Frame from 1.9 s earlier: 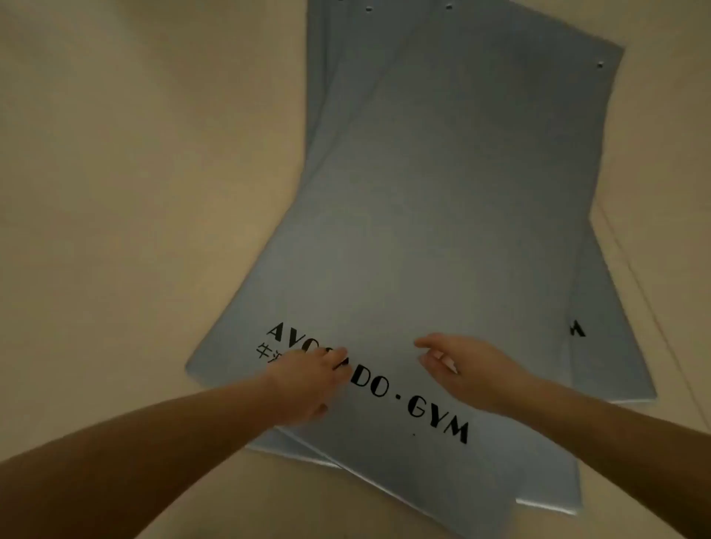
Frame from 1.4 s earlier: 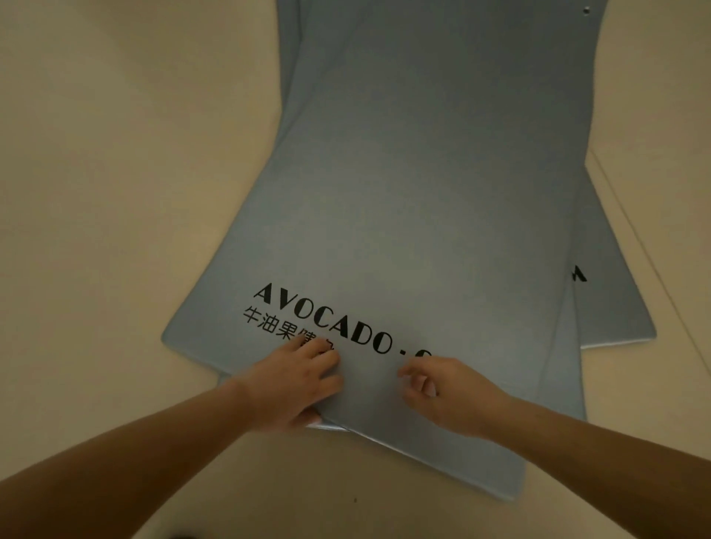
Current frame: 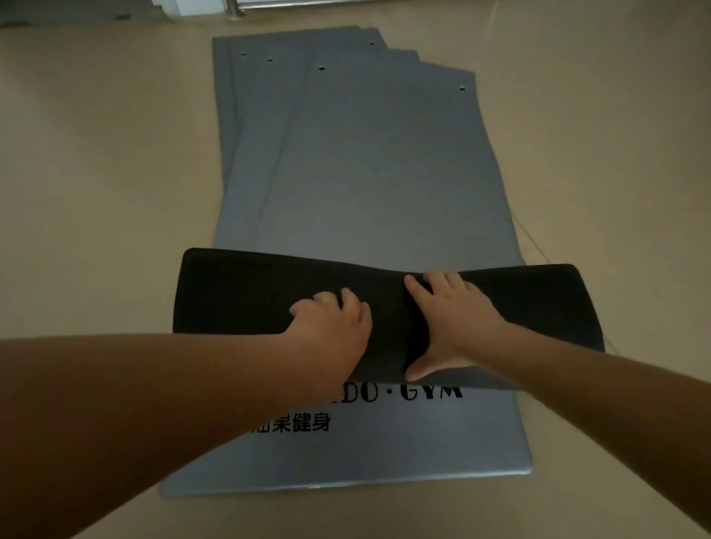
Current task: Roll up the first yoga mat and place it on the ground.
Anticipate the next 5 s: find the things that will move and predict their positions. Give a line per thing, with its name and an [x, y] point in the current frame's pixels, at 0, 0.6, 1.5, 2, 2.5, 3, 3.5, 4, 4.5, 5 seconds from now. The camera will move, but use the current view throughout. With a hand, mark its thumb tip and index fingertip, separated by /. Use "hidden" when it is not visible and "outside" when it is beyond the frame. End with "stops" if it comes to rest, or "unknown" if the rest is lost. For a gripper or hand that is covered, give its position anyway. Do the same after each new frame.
gray and black yoga mat: [383, 239] [374, 250] [380, 274] [377, 268] [375, 276] [384, 287] [384, 291] [379, 318] [381, 300] [379, 288]
left hand: [339, 388]/[363, 303] [324, 385]/[363, 305] [340, 345]/[342, 290] [302, 396]/[331, 296] [297, 385]/[334, 319] [338, 352]/[339, 296] [310, 386]/[336, 299] [313, 384]/[337, 322] [318, 373]/[336, 289] [314, 362]/[328, 273]
right hand: [400, 377]/[403, 274] [397, 388]/[389, 305] [414, 367]/[403, 315] [407, 390]/[388, 284] [410, 396]/[385, 318] [417, 371]/[407, 297] [398, 401]/[392, 293] [413, 375]/[387, 311] [376, 326]/[374, 259] [379, 361]/[373, 263]

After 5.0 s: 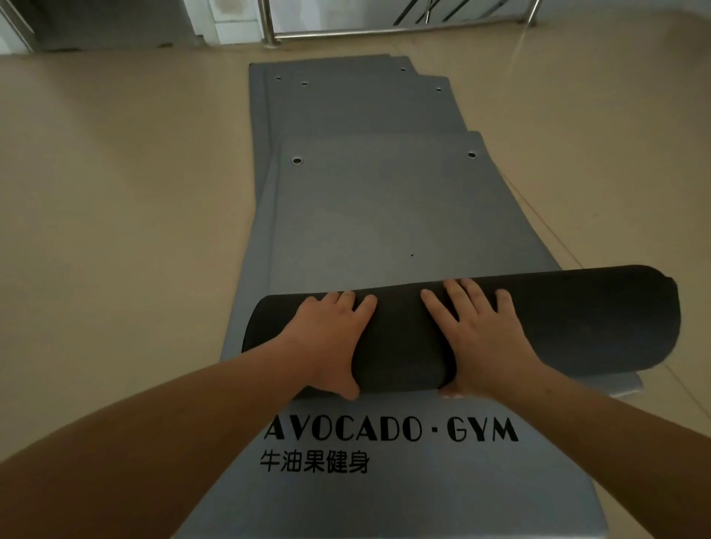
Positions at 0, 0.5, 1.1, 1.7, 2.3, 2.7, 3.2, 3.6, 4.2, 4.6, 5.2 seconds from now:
gray and black yoga mat: [428, 311] [437, 377] [409, 327] [422, 295] [420, 356] [399, 334] [367, 289] [351, 267] [312, 252] [264, 258] [213, 245]
left hand: [359, 392]/[374, 293] [360, 427]/[371, 356] [357, 399]/[372, 295] [327, 380]/[334, 278] [351, 399]/[341, 337] [350, 429]/[324, 352] [272, 357]/[252, 313] [255, 372]/[240, 285] [274, 375]/[233, 332] [205, 366]/[188, 337] [176, 354]/[154, 310]
right hand: [432, 395]/[426, 284] [468, 430]/[416, 330] [403, 359]/[391, 269] [393, 372]/[393, 265] [445, 425]/[380, 303] [406, 383]/[360, 288] [317, 325]/[330, 279] [296, 299]/[309, 253] [301, 314]/[295, 270] [244, 325]/[257, 275] [195, 295]/[230, 248]

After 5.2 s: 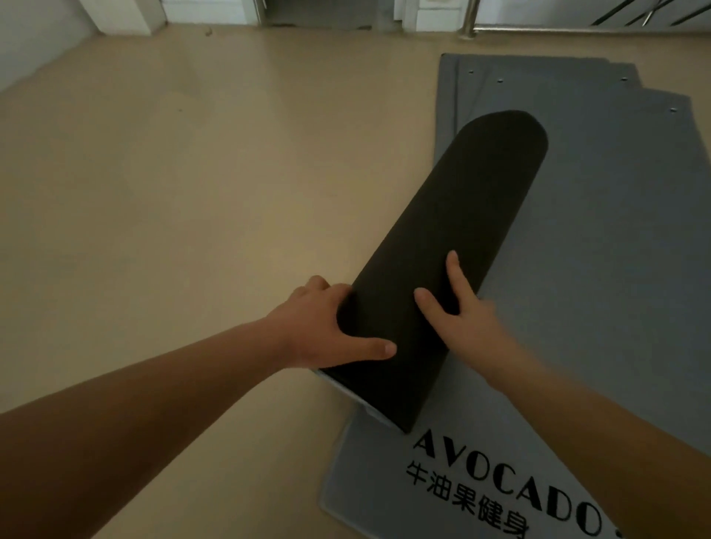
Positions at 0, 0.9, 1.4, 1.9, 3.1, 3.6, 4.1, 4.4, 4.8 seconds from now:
gray and black yoga mat: [444, 244] [317, 208] [322, 209] [229, 256] [1, 293] outside outside outside outside
left hand: [394, 345]/[359, 287] [291, 327]/[257, 263] [296, 316]/[270, 258] [207, 390]/[182, 339] [29, 445]/outside outside outside outside outside
right hand: [414, 289]/[450, 250] [288, 300]/[308, 253] [293, 296]/[315, 253] [209, 365]/[225, 298] [44, 406]/[39, 347] outside outside [0, 410]/outside outside

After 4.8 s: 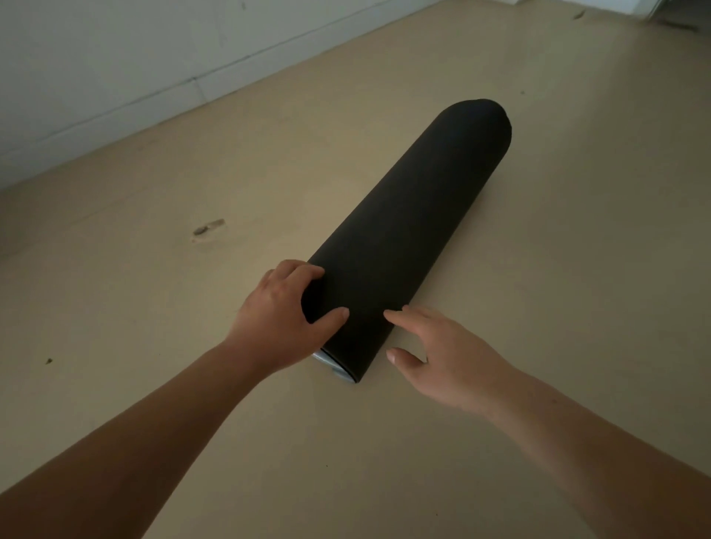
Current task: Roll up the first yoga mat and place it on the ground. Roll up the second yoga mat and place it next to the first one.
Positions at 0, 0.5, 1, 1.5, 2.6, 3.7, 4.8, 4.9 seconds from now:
gray and black yoga mat: [405, 222] [423, 248] stops
left hand: [345, 308]/[325, 267] [576, 436]/[573, 396] outside outside unknown
right hand: [388, 347]/[382, 301] [605, 436]/[593, 415] outside outside unknown

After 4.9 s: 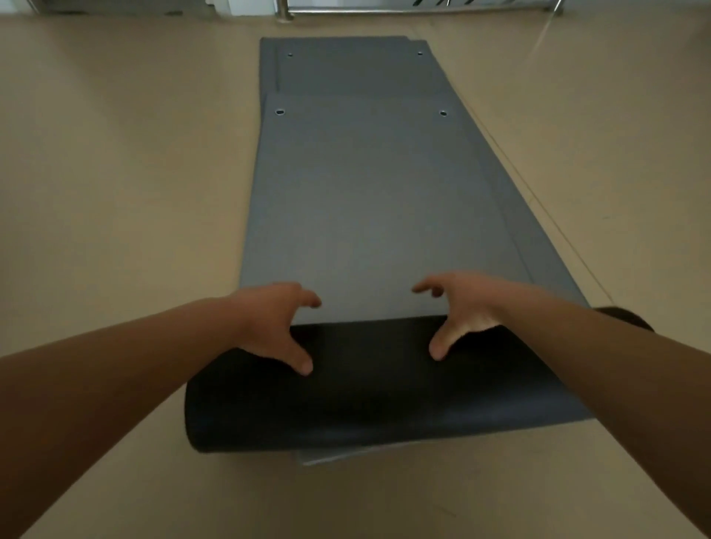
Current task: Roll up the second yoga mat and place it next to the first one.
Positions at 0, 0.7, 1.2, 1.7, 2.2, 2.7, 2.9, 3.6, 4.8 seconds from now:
gray and black yoga mat: [383, 278] [385, 271] [386, 322] [378, 291] [370, 268] [373, 274] [396, 319] [388, 298] [383, 288]
left hand: [310, 367]/[320, 301] [313, 395]/[336, 300] [316, 405]/[339, 346] [321, 323]/[318, 288] [312, 381]/[309, 279] [286, 360]/[312, 273] [313, 412]/[336, 329] [303, 362]/[287, 293] [292, 355]/[279, 310]
right hand: [427, 359]/[412, 289] [406, 401]/[389, 287] [444, 400]/[396, 301] [400, 350]/[370, 263] [365, 294]/[362, 246] [381, 341]/[366, 252] [424, 372]/[386, 295] [392, 325]/[368, 235] [371, 364]/[339, 262]

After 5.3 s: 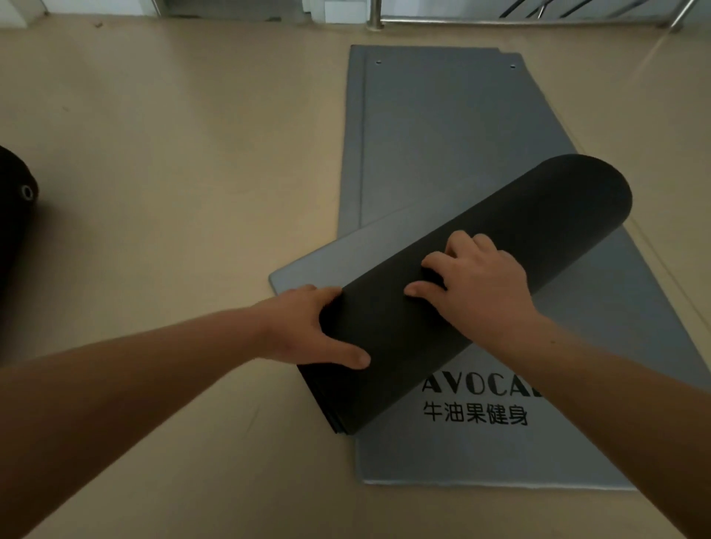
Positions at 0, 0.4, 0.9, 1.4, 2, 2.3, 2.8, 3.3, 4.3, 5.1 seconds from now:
gray and black yoga mat: [455, 278] [437, 251] [416, 227] [370, 237] [280, 275] [232, 270] [223, 262] [145, 265] [103, 277] [66, 272]
left hand: [372, 356]/[344, 290] [326, 295]/[316, 262] [311, 325]/[297, 258] [321, 355]/[294, 310] [215, 432]/[221, 376] [201, 338]/[185, 303] [224, 399]/[176, 309] [89, 471]/[95, 364] [56, 448]/[63, 403] [40, 391]/outside
right hand: [402, 283]/[423, 257] [369, 284]/[381, 240] [356, 256]/[376, 218] [354, 279]/[365, 228] [244, 338]/[262, 274] [231, 339]/[233, 287] [237, 358]/[235, 300] [140, 371]/[148, 304] [71, 406]/[89, 352] [49, 369]/[121, 291]

